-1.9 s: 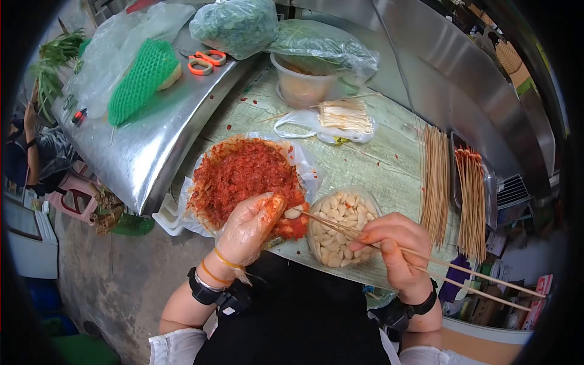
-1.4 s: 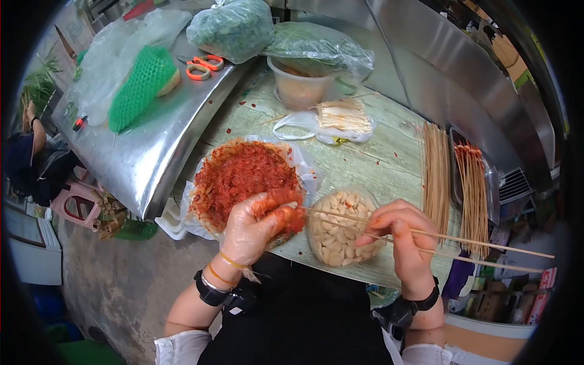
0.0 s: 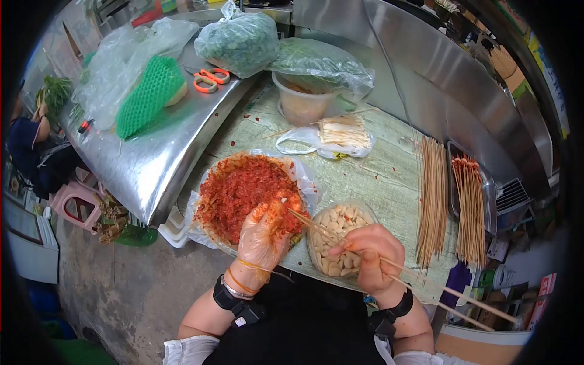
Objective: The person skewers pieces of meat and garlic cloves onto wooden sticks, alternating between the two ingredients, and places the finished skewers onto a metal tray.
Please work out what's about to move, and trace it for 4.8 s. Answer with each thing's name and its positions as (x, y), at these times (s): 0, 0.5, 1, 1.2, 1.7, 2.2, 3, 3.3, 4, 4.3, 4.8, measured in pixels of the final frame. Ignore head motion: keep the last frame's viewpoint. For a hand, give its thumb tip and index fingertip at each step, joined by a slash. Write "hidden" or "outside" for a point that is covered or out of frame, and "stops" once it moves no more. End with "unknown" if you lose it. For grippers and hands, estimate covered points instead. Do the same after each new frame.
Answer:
pair of wooden skewers: (396, 271) (361, 290) (398, 265) (397, 267) (395, 259) (396, 263) (406, 255) (408, 265) (413, 263) (410, 245) (411, 273)
peeled garlic clove: (284, 201) (281, 198) (282, 197) (282, 196) (281, 199) (282, 201) hidden hidden hidden hidden (292, 254)
left hand: (276, 207)/(282, 195) (274, 204)/(281, 193) (268, 206)/(283, 194) (272, 207)/(284, 196) (265, 206)/(282, 195) (267, 206)/(282, 196) (250, 193)/(290, 186) (245, 194)/(293, 187) (265, 202)/(291, 189) (244, 189)/(259, 182) (251, 200)/(257, 190)
right hand: (369, 248)/(349, 248) (329, 262)/(321, 257) (374, 238)/(353, 236) (372, 243)/(353, 240) (382, 242)/(360, 239) (379, 243)/(359, 241) (407, 239)/(379, 239) (392, 248)/(367, 250) (392, 243)/(367, 241) (395, 225)/(373, 228) (339, 256)/(336, 262)

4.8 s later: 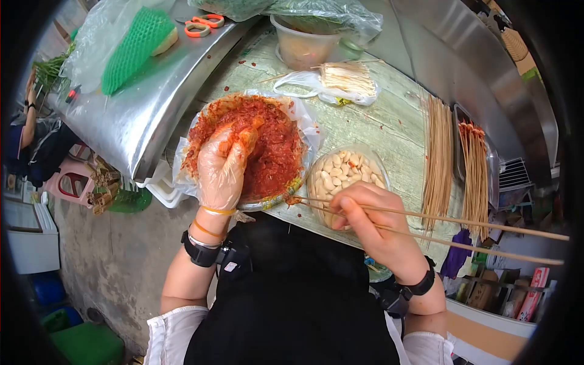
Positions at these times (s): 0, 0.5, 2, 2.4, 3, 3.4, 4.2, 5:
pair of wooden skewers: (431, 227) (426, 206) (434, 194) (418, 228) (399, 242) (415, 227) (418, 176) (430, 173)
peeled garlic clove: (292, 200) (292, 212) hidden hidden hidden hidden hidden (294, 137)
left hand: (245, 139)/(252, 129) (243, 144)/(252, 141) (255, 138)/(264, 128) (270, 146)/(273, 129) (261, 140)/(261, 127) (245, 133)/(261, 123) (243, 140)/(263, 128) (223, 127)/(239, 120)
right hand: (349, 202)/(343, 211) (353, 196)/(345, 213) (416, 154)/(388, 163) (379, 187)/(360, 186) (354, 193)/(339, 185) (358, 179)/(346, 177) (379, 146)/(352, 156) (414, 144)/(387, 153)

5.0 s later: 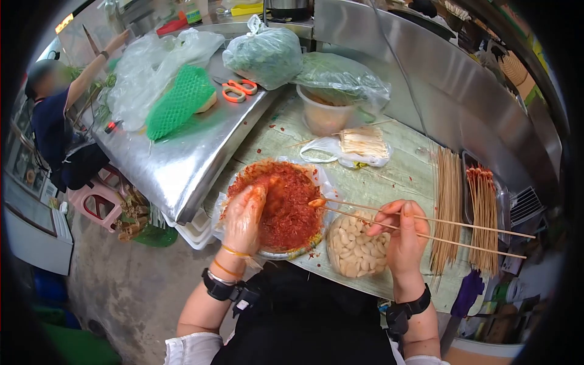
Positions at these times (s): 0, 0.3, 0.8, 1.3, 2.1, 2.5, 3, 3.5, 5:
pair of wooden skewers: (422, 226) (431, 241) (431, 242) (421, 243) (421, 242) (425, 243) (425, 242) (422, 243) (419, 259)
peeled garlic clove: (317, 203) (328, 217) (330, 227) (324, 228) (322, 225) (325, 225) (326, 225) (322, 226) hidden
piece of red marinated meat: hidden hidden hidden hidden hidden hidden hidden (259, 199) (297, 211)
left hand: (260, 190)/(272, 185) (280, 180)/(283, 171) (263, 166)/(261, 160) (252, 184)/(241, 181) (262, 207)/(255, 204) (258, 203)/(257, 199) (252, 203)/(253, 200) (259, 201)/(263, 205) (284, 204)/(291, 195)
right hand: (409, 204)/(389, 213) (417, 220)/(397, 228) (414, 224)/(394, 233) (412, 226)/(393, 234) (411, 224)/(391, 231) (415, 225)/(395, 232) (414, 223)/(394, 231) (410, 224)/(390, 232) (389, 234)/(370, 238)

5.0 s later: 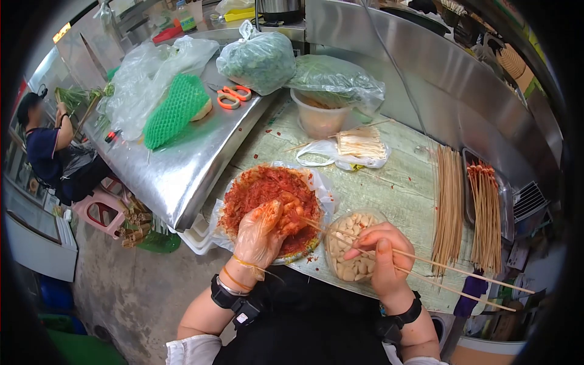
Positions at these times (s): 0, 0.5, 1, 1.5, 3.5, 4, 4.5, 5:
pair of wooden skewers: (413, 265) (397, 282) (392, 283) (396, 271) (352, 287) (374, 299) (371, 300) (381, 296)
right hand: (381, 240)/(363, 243) (362, 250)/(352, 248) (362, 253)/(351, 250) (377, 248)/(361, 247) (322, 262)/(320, 257) (338, 258)/(331, 254) (333, 259)/(327, 253) (329, 251)/(325, 248)

